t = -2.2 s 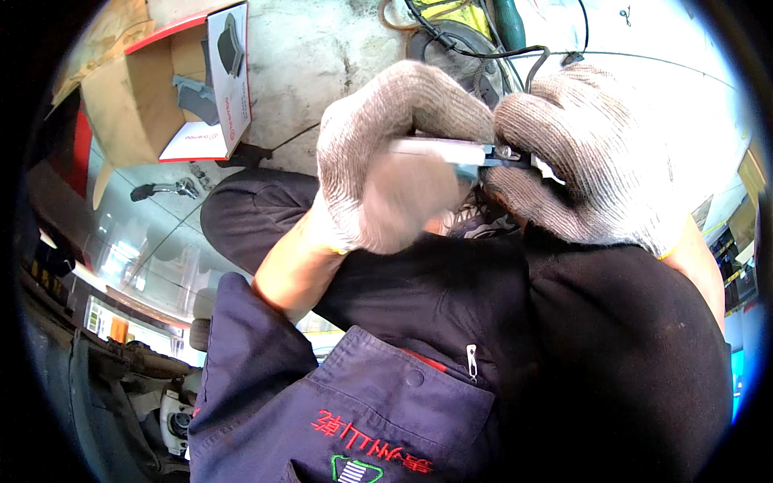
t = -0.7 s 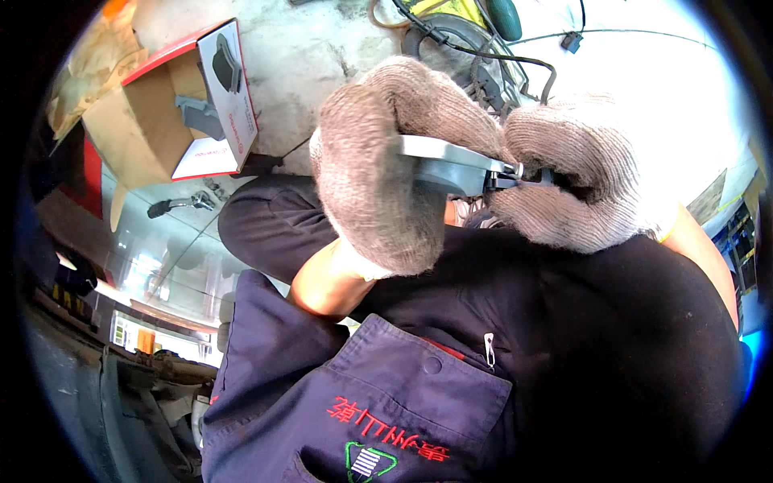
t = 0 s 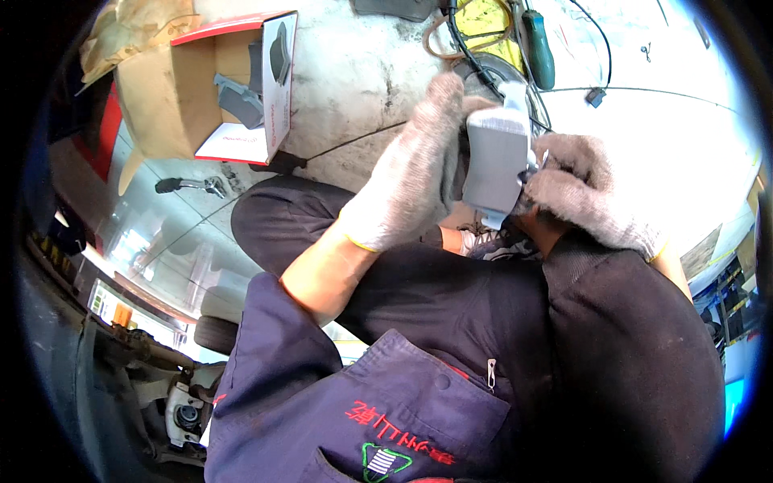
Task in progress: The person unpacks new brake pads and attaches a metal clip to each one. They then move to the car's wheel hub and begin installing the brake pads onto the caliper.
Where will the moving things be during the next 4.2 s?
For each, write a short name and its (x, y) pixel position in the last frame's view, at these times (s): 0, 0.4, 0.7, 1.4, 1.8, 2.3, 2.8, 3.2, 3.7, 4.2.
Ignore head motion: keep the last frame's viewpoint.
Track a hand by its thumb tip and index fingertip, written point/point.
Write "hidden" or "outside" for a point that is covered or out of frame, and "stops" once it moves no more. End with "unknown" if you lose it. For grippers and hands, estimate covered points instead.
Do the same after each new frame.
grey brake pad with wire spring: (496, 159) (477, 99) (474, 77) (478, 73) (480, 86) (488, 89) (481, 85) (492, 84) (489, 86) (475, 144)
black wear sensor clip with cable: (531, 173) (530, 135) (555, 119) (562, 114) (555, 143) (559, 127) (554, 123) (557, 117) (556, 119) (541, 137)
left hand: (441, 85)/(493, 108) (475, 127)/(474, 65) (475, 105)/(476, 56) (446, 75)/(469, 54) (460, 96)/(481, 73) (472, 108)/(485, 80) (475, 115)/(479, 61) (497, 140)/(488, 75) (505, 146)/(489, 67) (505, 167)/(499, 112)
right hand: (526, 188)/(518, 166) (521, 150)/(533, 133) (546, 149)/(550, 113) (583, 120)/(550, 95) (561, 173)/(545, 118) (579, 167)/(569, 117) (576, 131)/(550, 98) (571, 133)/(562, 75) (555, 154)/(565, 78) (539, 156)/(531, 75)

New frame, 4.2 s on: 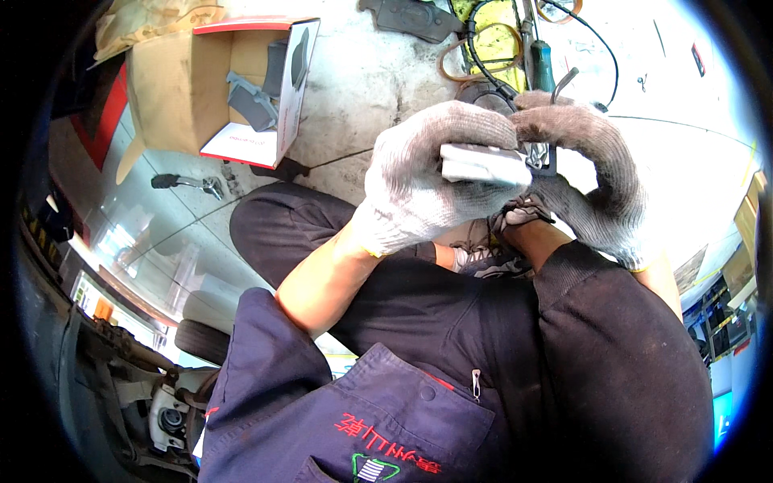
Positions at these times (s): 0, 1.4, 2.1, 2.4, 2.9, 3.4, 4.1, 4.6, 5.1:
grey brake pad with wire spring: (483, 165) (502, 147) (486, 142) (485, 141) (487, 149) (486, 143) (472, 150) (464, 150) (470, 153)
black wear sensor clip with cable: (543, 162) (551, 144) (536, 146) (538, 136) (553, 145) (552, 144) (568, 163) (605, 164) (549, 142)
left hand: (508, 188)/(509, 137) (479, 182)/(489, 103) (501, 148)/(509, 120) (508, 164)/(507, 118) (515, 182)/(501, 113) (508, 171)/(509, 117) (475, 186)/(484, 97) (471, 179)/(481, 111) (479, 182)/(486, 117)
right hand: (539, 179)/(540, 106) (520, 163)/(526, 120) (550, 137)/(534, 108) (555, 142)/(542, 93) (565, 154)/(569, 103) (575, 158)/(576, 109) (590, 161)/(592, 113) (611, 138)/(580, 83) (578, 140)/(569, 92)

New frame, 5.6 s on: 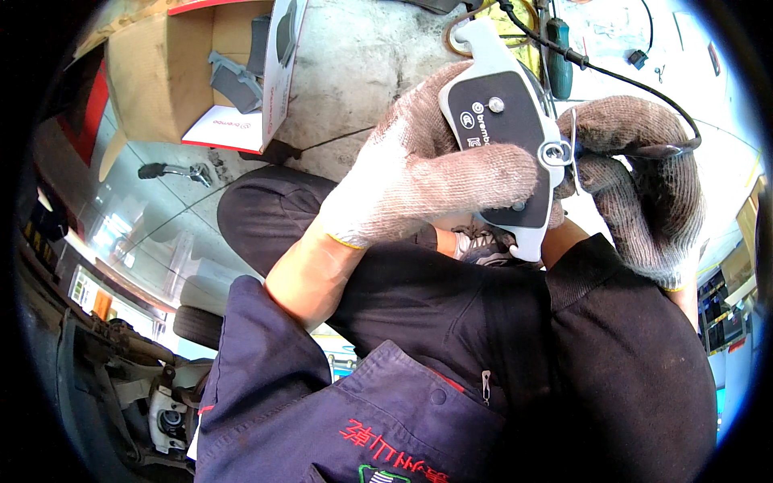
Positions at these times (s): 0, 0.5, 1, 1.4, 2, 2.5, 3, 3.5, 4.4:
grey brake pad with wire spring: (505, 133) (499, 120) (502, 126) (499, 115) (478, 108) (457, 85) (446, 108) (478, 177) (523, 123)
black wear sensor clip with cable: (580, 152) (573, 147) (580, 153) (573, 130) (558, 125) (526, 92) (528, 95) (548, 132) (563, 105)
left hand: (526, 169)/(520, 94) (525, 149)/(521, 94) (527, 154)/(528, 111) (519, 149)/(502, 93) (527, 166)/(522, 104) (511, 117)/(496, 78) (497, 132)/(487, 84) (499, 178)/(520, 114) (535, 172)/(546, 138)
right hand: (595, 183)/(607, 111) (588, 190)/(591, 119) (584, 182)/(579, 114) (567, 172)/(567, 86) (570, 147)/(565, 60) (536, 144)/(523, 55) (675, 174)/(661, 116) (543, 174)/(530, 74) (573, 124)/(561, 77)

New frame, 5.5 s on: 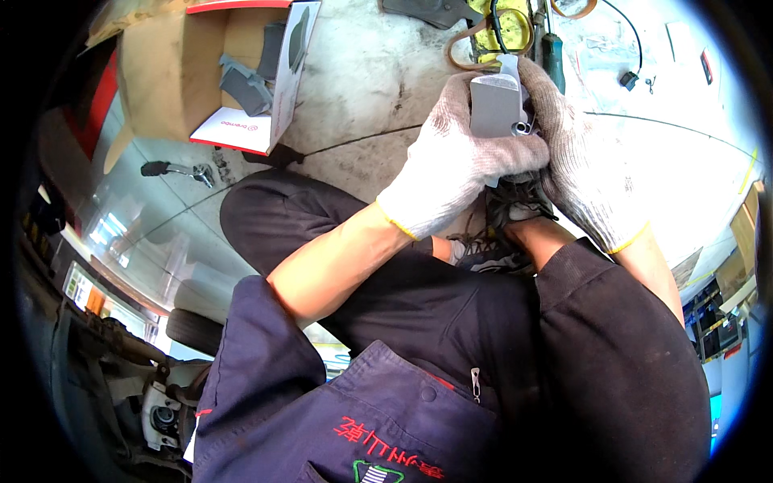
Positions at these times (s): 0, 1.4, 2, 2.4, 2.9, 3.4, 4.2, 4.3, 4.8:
grey brake pad with wire spring: (496, 111) (490, 113) (496, 112) (492, 106) (484, 107) (457, 110) (465, 168) (463, 163) (473, 166)
black wear sensor clip with cable: (531, 123) (530, 163) (543, 148) (547, 149) (526, 134) (529, 134) (538, 174) stops
left hand: (535, 149)/(501, 98) (524, 203)/(483, 60) (528, 199)/(495, 58) (525, 184)/(484, 44) (525, 177)/(470, 46) (511, 170)/(460, 59) (511, 223)/(504, 134) (512, 221)/(505, 135) (506, 201)/(513, 131)
right hand: (549, 139)/(527, 63) (560, 198)/(545, 151) (567, 184)/(556, 128) (566, 160)/(550, 113) (543, 134)/(535, 116) (545, 173)/(539, 117) (534, 228)/(534, 163) (531, 221)/(533, 166) (532, 213)/(529, 153)

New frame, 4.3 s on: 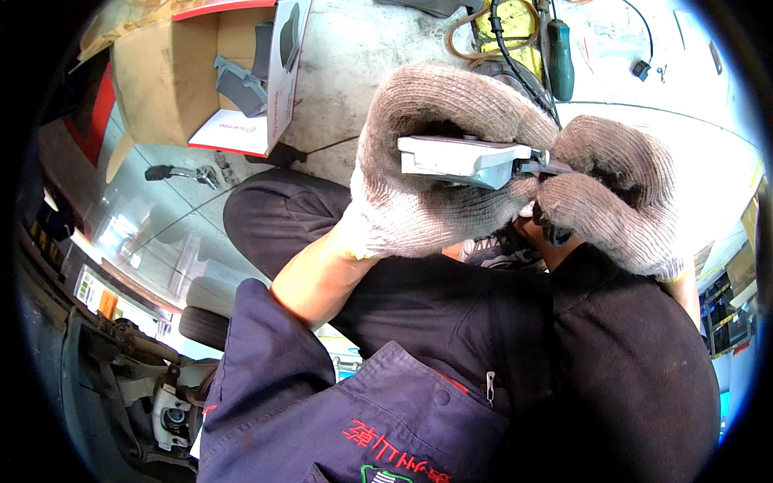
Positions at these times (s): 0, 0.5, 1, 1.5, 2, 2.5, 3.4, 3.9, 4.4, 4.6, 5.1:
grey brake pad with wire spring: (465, 161) (476, 163) (473, 103) (489, 110) (477, 85) (500, 103) (533, 133) (513, 122) (516, 122) (518, 125) (503, 108)
black wear sensor clip with cable: (546, 168) (547, 170) (543, 141) (533, 116) (535, 114) (549, 148) (561, 152) (534, 141) (531, 130) (534, 134) (536, 140)
left hand: (519, 222)/(510, 129) (514, 200)/(519, 126) (512, 123)/(495, 95) (479, 100)/(487, 81) (495, 116)/(481, 68) (534, 174)/(497, 66) (549, 164)/(540, 124) (538, 110)/(535, 101) (517, 100)/(527, 94) (518, 99)/(529, 98) (526, 104)/(527, 100)
right hand: (540, 222)/(542, 162) (541, 212)/(538, 147) (534, 160)/(531, 100) (554, 130)/(542, 98) (551, 136)/(545, 98) (565, 147)/(552, 113) (550, 167)/(543, 127) (522, 160)/(528, 112) (518, 154)/(522, 105) (516, 154)/(520, 107) (512, 156)/(512, 131)

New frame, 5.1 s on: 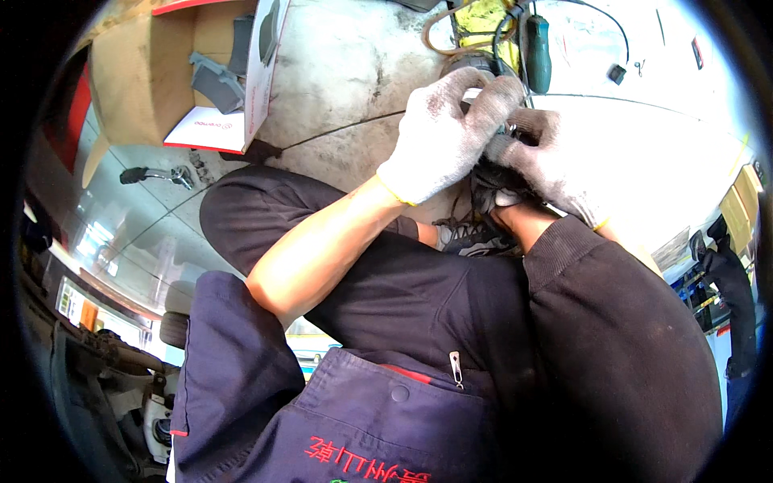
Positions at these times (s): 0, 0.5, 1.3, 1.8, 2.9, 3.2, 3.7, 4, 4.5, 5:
grey brake pad with wire spring: (481, 99) (489, 77) (489, 89) (466, 80) (468, 89) (494, 122) (486, 129) (483, 91) (471, 32) (440, 25)
black wear sensor clip with cable: (512, 130) (525, 102) (508, 94) (512, 100) (524, 106) (540, 117) (562, 144) (551, 123) (612, 60) (699, 54)
left hand: (504, 96)/(504, 91) (532, 62)/(528, 43) (490, 66)/(490, 22) (506, 49)/(494, 45) (506, 77)/(501, 73) (529, 160)/(519, 92) (524, 175)/(516, 100) (497, 122)/(499, 59) (439, 27)/(464, 1) (430, 44)/(422, 13)
right hand: (488, 146)/(488, 122) (502, 121)/(510, 100) (493, 105)/(500, 92) (491, 111)/(494, 96) (506, 118)/(507, 96) (532, 132)/(525, 70) (541, 168)/(540, 85) (544, 141)/(539, 75) (622, 88)/(619, 34) unknown

